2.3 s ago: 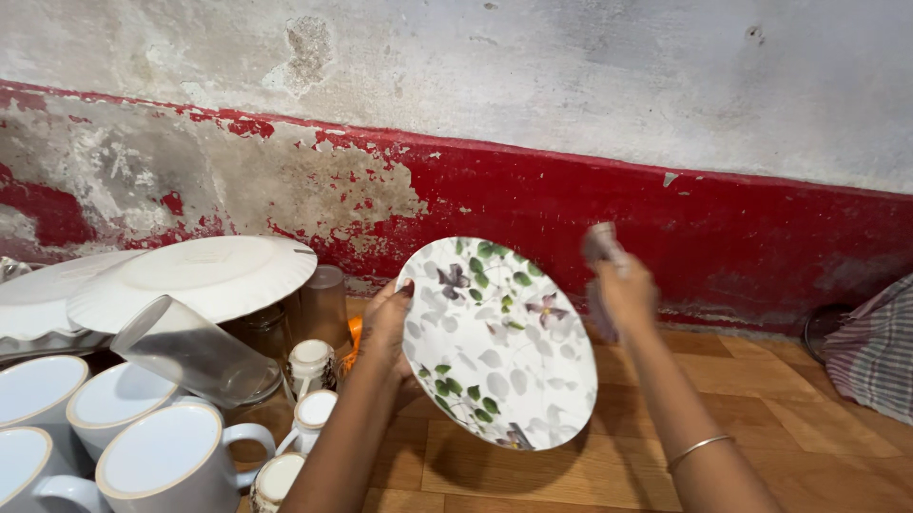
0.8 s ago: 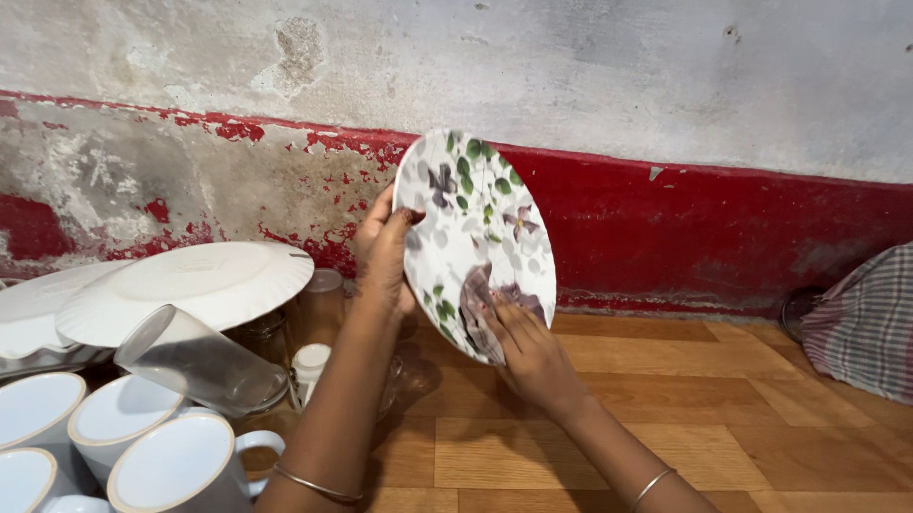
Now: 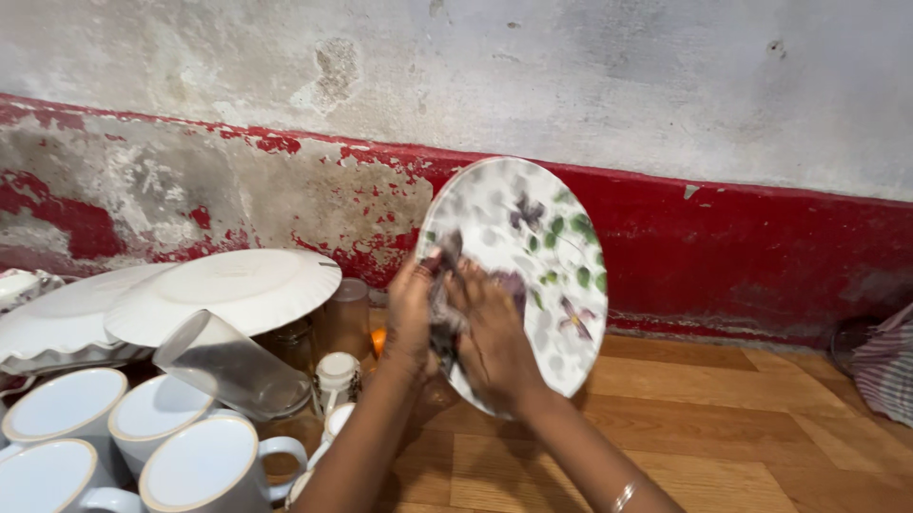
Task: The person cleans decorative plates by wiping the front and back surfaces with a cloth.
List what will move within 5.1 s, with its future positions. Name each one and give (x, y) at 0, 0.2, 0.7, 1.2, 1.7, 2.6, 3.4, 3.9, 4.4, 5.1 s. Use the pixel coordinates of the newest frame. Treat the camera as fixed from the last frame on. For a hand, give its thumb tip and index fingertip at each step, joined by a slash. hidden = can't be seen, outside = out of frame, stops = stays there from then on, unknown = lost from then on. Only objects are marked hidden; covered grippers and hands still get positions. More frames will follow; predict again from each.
white floral plate: (514, 285) (522, 302) (470, 242) (420, 244) (494, 291) (755, 266) (751, 285) (743, 282) (752, 287) (752, 287)
small purple checked cloth: (468, 288) (488, 205) (489, 286) (524, 357) (506, 410) stops
left hand: (424, 260)/(443, 251) (437, 272)/(452, 266) (394, 237)/(406, 218) (330, 247)/(346, 234) (392, 266)/(409, 245) (670, 273)/(670, 263) (693, 286)/(686, 282) (698, 295)/(685, 289) (676, 268)/(665, 268) (478, 232)/(480, 247)
right hand: (466, 333)/(454, 279) (493, 240)/(494, 188) (486, 321)/(499, 287) (533, 358)/(544, 366) (593, 302)/(579, 308) (874, 294)/(877, 284) (840, 307)/(845, 301) (834, 302)/(846, 291) (757, 285)/(750, 276) (570, 238)/(555, 241)

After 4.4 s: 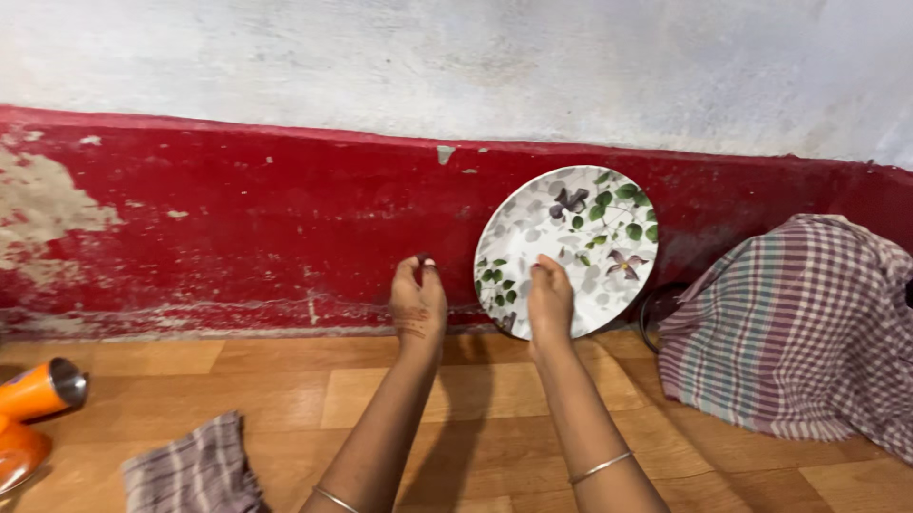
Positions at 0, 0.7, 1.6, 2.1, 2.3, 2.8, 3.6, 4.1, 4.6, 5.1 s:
small purple checked cloth: (195, 472) (195, 472) (195, 472) (195, 472) (195, 472) (195, 472) (195, 472) (195, 472) (195, 472) outside
left hand: (428, 260)/(425, 259) (51, 244)/(77, 266) outside outside outside outside outside outside outside outside
right hand: (537, 269)/(536, 257) (217, 241)/(229, 243) outside outside outside outside outside (217, 278)/(219, 270) (219, 383)/(206, 380) outside/(152, 494)

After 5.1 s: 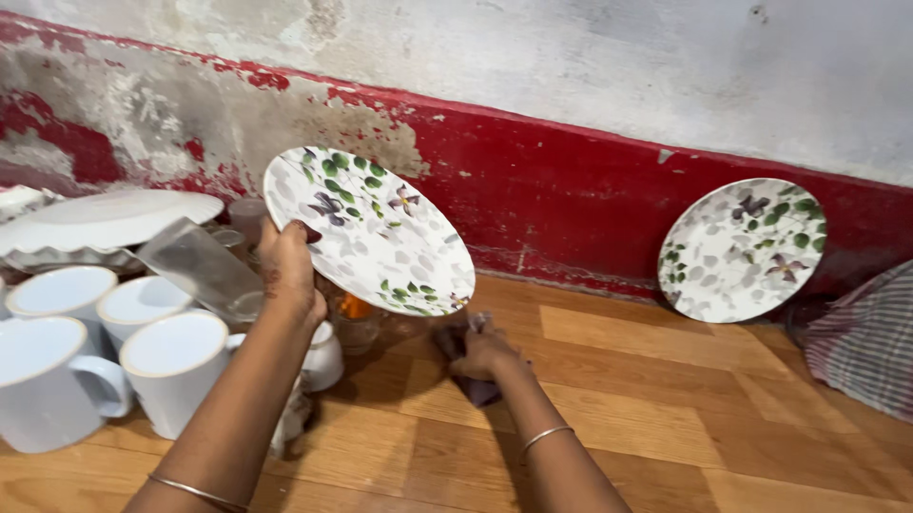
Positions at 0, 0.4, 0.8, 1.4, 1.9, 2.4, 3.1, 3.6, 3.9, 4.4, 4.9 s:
white floral plate: (369, 231) (374, 235) (436, 246) (448, 226) (485, 229) (479, 208) (448, 201) (437, 170) (440, 187) (443, 168) (435, 219)
small purple checked cloth: (468, 356) (531, 299) (455, 237) (531, 209) (502, 123) (432, 150) (420, 230) (444, 208) (445, 244) (440, 215) (574, 236)
left hand: (302, 227)/(301, 206) (313, 226)/(319, 206) (367, 232)/(375, 209) (351, 199)/(379, 190) (392, 186)/(419, 184) (383, 175)/(410, 167) (378, 184)/(396, 170) (399, 194)/(423, 195) (360, 182)/(378, 186) (393, 198)/(414, 194) (363, 216)/(377, 218)
right hand: (452, 373)/(466, 333) (541, 271)/(532, 277) (423, 267)/(451, 220) (522, 234)/(520, 209) (499, 168)/(491, 114) (430, 205)/(416, 162) (412, 275)/(407, 238) (439, 254)/(433, 220) (458, 282)/(436, 258) (448, 263)/(434, 227) (572, 266)/(569, 242)

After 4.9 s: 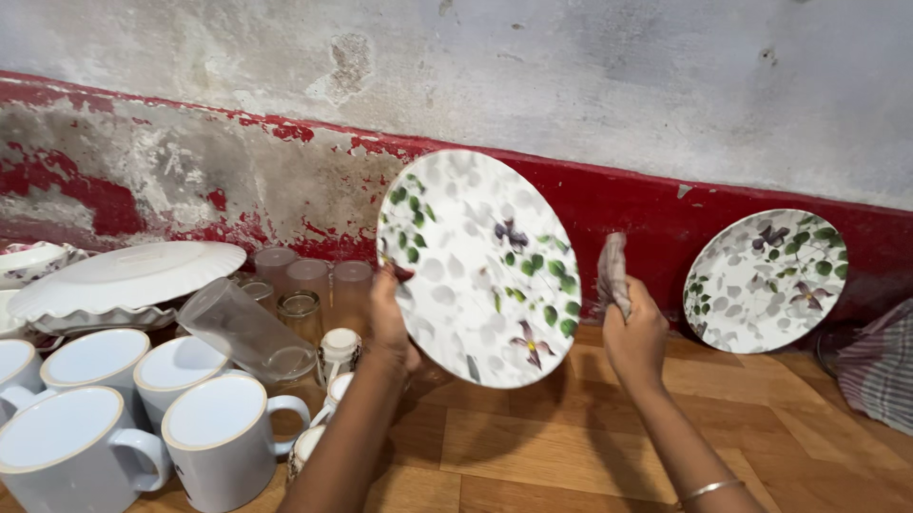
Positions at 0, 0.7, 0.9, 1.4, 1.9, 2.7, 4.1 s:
white floral plate: (479, 268) (539, 296) (524, 278) (562, 291) (561, 271) (514, 245) (512, 273)
small purple checked cloth: (613, 275) (601, 217) (563, 285) (559, 200) (513, 264) (476, 268) (466, 317)
left hand: (404, 267)/(416, 267) (443, 297)/(458, 301) (432, 287)/(448, 286) (462, 300)/(480, 287) (468, 270)/(495, 262) (431, 262)/(459, 257) (427, 286)/(450, 284)
right hand: (619, 309)/(613, 283) (577, 252)/(594, 207) (539, 318)/(554, 276) (553, 243)/(558, 194) (484, 308)/(492, 258) (464, 326)/(464, 282) (465, 379)/(463, 339)

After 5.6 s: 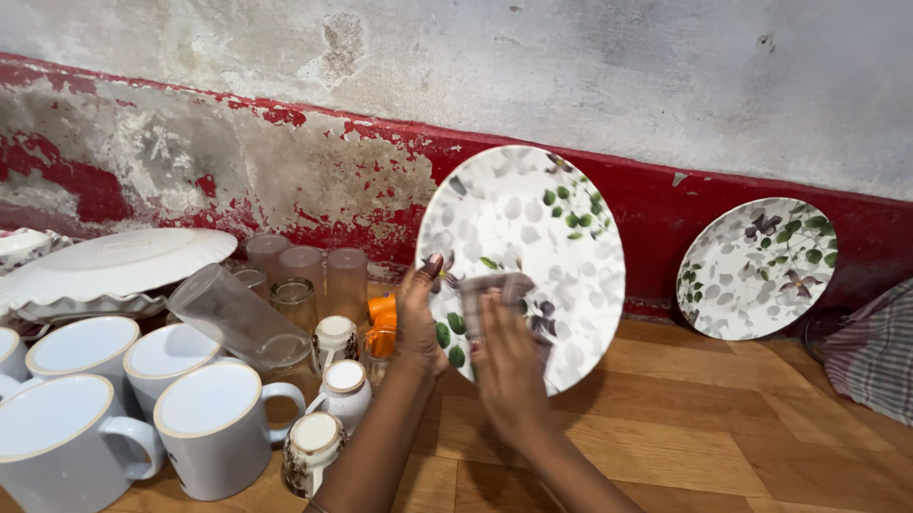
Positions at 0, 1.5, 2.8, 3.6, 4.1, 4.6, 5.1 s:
white floral plate: (521, 271) (511, 277) (551, 269) (573, 313) (605, 327) (566, 286) (548, 269)
small purple checked cloth: (496, 299) (466, 283) hidden (724, 340) (630, 207) (515, 234) (553, 279)
left hand: (435, 260)/(449, 257) (419, 267)/(439, 254) (516, 245)/(529, 237) (468, 265)/(490, 281) (514, 257)/(528, 287) (470, 229)/(494, 249) (461, 222)/(483, 240)
right hand: (489, 331)/(493, 288) (461, 342)/(457, 298) (577, 289)/(580, 257) (750, 316)/(747, 307) (597, 252)/(612, 207) (498, 273)/(498, 248) (528, 296)/(552, 269)

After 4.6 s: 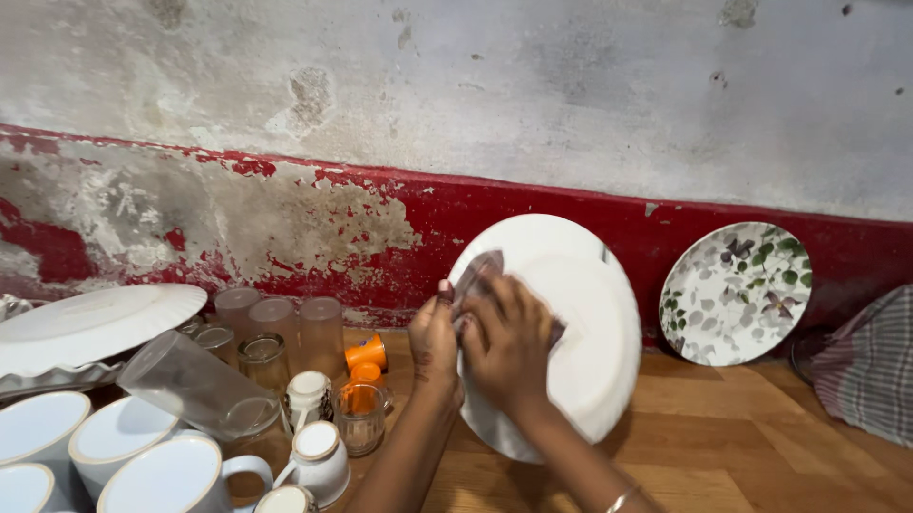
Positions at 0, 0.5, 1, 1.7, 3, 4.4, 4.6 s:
white floral plate: (544, 336) (524, 319) (517, 345) (523, 337) (499, 312) (514, 313) (535, 322)
small purple checked cloth: (488, 285) (531, 329) (587, 270) (588, 384) (601, 278) (589, 376) (633, 352)
left hand: (442, 284)/(467, 302) (433, 276)/(457, 292) (439, 293)/(447, 327) (428, 307)/(454, 315) (401, 285)/(430, 301) (416, 309)/(442, 312) (457, 309)/(463, 322)
right hand: (474, 327)/(472, 301) (506, 348)/(530, 318) (548, 281)/(559, 254) (622, 323)/(599, 332) (575, 283)/(602, 263) (618, 325)/(601, 336) (654, 285)/(642, 311)

